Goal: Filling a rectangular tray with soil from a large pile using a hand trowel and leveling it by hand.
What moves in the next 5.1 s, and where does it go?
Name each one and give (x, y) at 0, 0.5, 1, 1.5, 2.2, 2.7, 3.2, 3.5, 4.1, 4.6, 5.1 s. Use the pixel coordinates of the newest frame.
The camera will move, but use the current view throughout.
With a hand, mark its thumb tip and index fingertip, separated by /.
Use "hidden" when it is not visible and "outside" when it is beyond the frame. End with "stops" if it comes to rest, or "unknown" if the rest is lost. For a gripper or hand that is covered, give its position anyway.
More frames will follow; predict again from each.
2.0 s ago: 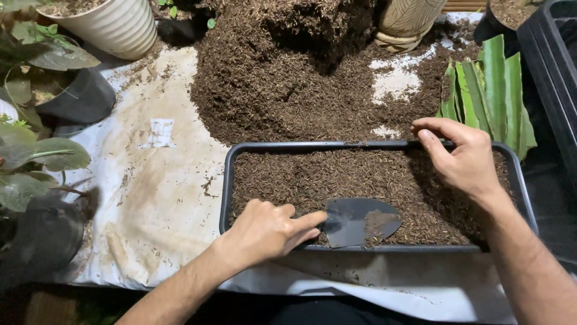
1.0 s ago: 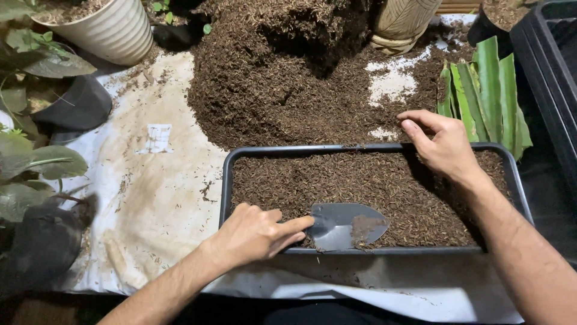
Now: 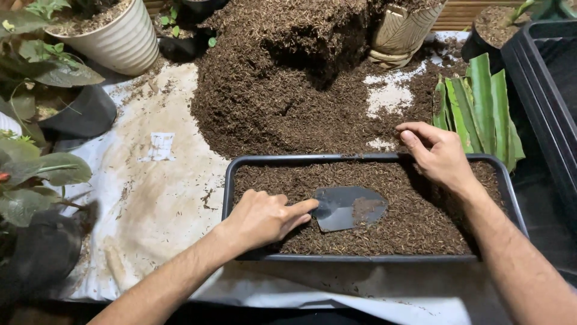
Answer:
gray hand trowel: (336, 209) (326, 200) (336, 185) (317, 183) (372, 70) (404, 103) (337, 109) (345, 107) (338, 152) (305, 155) (323, 161)
left hand: (307, 218)/(320, 201) (298, 206)/(309, 190) (309, 194)/(319, 179) (289, 194)/(297, 179) (346, 105)/(339, 67) (287, 104)/(279, 75) (285, 103)/(289, 81) (299, 101)/(301, 80) (273, 154)/(271, 127) (242, 182)/(239, 161) (238, 174)/(243, 156)
right hand: (404, 132)/(397, 126) (408, 135)/(400, 129) (405, 135)/(398, 130) (416, 134)/(409, 130) (355, 72)/(354, 79) (420, 114)/(420, 104) (344, 121)/(342, 110) (352, 118)/(349, 105) (352, 166)/(343, 139) (330, 172)/(319, 151) (379, 145)/(339, 145)

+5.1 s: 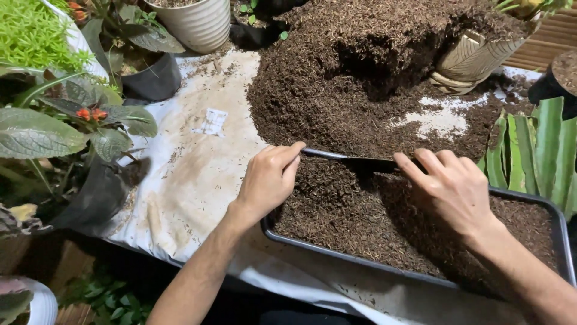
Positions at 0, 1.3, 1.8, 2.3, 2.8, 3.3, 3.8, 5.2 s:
gray hand trowel: (379, 165) (387, 121) (414, 113) (417, 137) (369, 191) (359, 192) (342, 212) (327, 224)
left hand: (298, 159)/(305, 143) (346, 108)/(351, 87) (366, 106)/(373, 80) (358, 122)/(363, 90) (303, 195)/(302, 167) (282, 198)/(281, 181) (262, 195)/(271, 170) (252, 198)/(267, 166)
right hand: (440, 162)/(399, 153) (389, 136)/(390, 126) (409, 122)/(414, 109) (418, 152)/(420, 123) (375, 211)/(372, 184) (404, 207)/(388, 188) (406, 228)/(372, 203) (375, 243)/(338, 217)

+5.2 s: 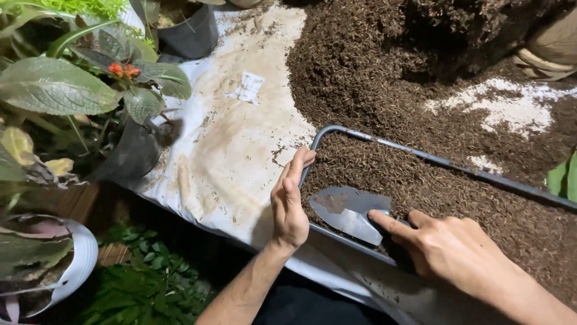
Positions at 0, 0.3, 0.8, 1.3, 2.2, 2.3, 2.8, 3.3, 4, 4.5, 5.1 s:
gray hand trowel: (361, 216) (364, 221) (355, 219) (368, 226) (380, 188) (384, 175) (380, 176) (368, 180) (372, 167) (381, 174) (367, 179)
left hand: (286, 184)/(304, 148) (283, 187)/(303, 147) (277, 188)/(298, 147) (282, 188)/(300, 147) (291, 189)/(303, 149) (292, 189)/(306, 150) (299, 187)/(308, 150) stops
right hand: (412, 245)/(374, 210) (417, 252)/(377, 216) (400, 244)/(366, 212) (414, 251)/(381, 219) (430, 224)/(395, 189) (429, 209)/(400, 174) (416, 210)/(393, 177) (400, 206)/(377, 178) (400, 195)/(381, 164) (422, 203)/(395, 170) (403, 208)/(379, 174)

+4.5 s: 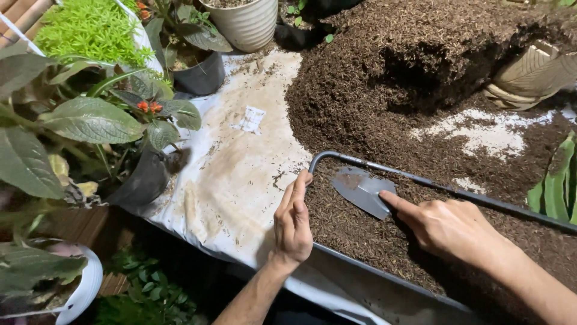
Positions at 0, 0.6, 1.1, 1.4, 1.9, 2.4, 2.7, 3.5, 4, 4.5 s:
gray hand trowel: (371, 192) (359, 197) (372, 212) (354, 215) (375, 230) (351, 233) (370, 240) (382, 249) (347, 234) (365, 232)
left hand: (298, 203)/(303, 170) (296, 202)/(301, 169) (287, 208)/(295, 170) (287, 206)/(297, 168) (281, 194)/(300, 157) (284, 180)/(303, 147) (272, 180)/(299, 147) (262, 184)/(287, 147) (259, 191)/(279, 148) (266, 187)/(286, 150)
right hand: (410, 217)/(384, 188) (393, 223)/(369, 192) (415, 241)/(387, 207) (390, 240)/(364, 208) (420, 266)/(390, 225) (399, 259)/(362, 227) (420, 271)/(385, 234) (439, 282)/(397, 242) (394, 259)/(359, 227) (417, 263)/(382, 227)

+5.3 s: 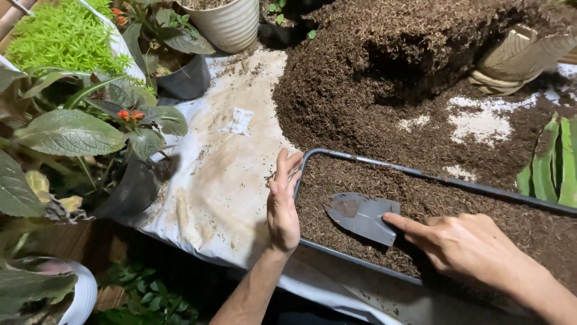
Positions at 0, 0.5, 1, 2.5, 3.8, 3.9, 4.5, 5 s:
gray hand trowel: (373, 219) (354, 198) (363, 185) (414, 204) (397, 247) (399, 248) (380, 244) (378, 212)
left hand: (273, 187)/(284, 151) (280, 184)/(287, 149) (279, 185)/(285, 150) (288, 185)/(289, 152) (293, 187)/(294, 153) (293, 187)/(293, 153) (294, 189)/(296, 153) (307, 182)/(307, 151)
right hand: (414, 241)/(387, 212) (388, 218)/(366, 190) (397, 207)/(377, 180) (454, 228)/(428, 197) (459, 277)/(415, 240) (465, 278)/(418, 241) (436, 269)/(396, 237) (418, 238)/(394, 207)

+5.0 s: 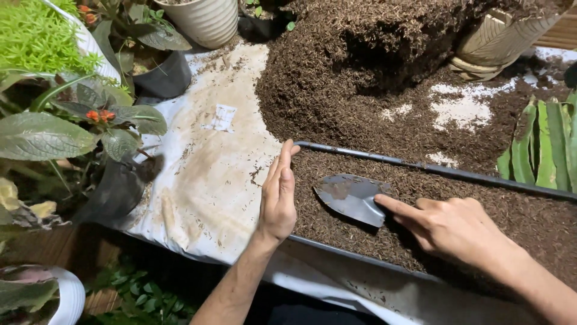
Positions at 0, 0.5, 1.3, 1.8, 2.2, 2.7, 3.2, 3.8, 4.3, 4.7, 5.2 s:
gray hand trowel: (362, 200) (369, 199) (421, 171) (435, 156) (417, 128) (482, 143) (391, 121) (422, 131) (392, 199) (392, 168) (372, 197)
dark rectangular planter tray: (432, 224) (432, 224) (432, 224) (420, 223) (392, 211) (386, 208) stops
left hand: (286, 173)/(287, 142) (281, 174)/(283, 143) (314, 145)/(316, 134) (320, 146)/(316, 155) (294, 122)/(290, 126) (344, 112)/(338, 89) (340, 107)/(343, 93) (367, 118)/(372, 88) (339, 185)/(344, 163) (327, 166)/(334, 148) (296, 141)/(293, 120)
right hand: (401, 224)/(377, 195) (408, 222)/(382, 191) (450, 202)/(441, 149) (465, 187)/(469, 184) (434, 161)/(438, 161) (523, 156)/(510, 152) (407, 131)/(409, 124) (439, 152)/(442, 136) (414, 219)/(420, 200) (433, 191)/(437, 172) (408, 228)/(387, 196)

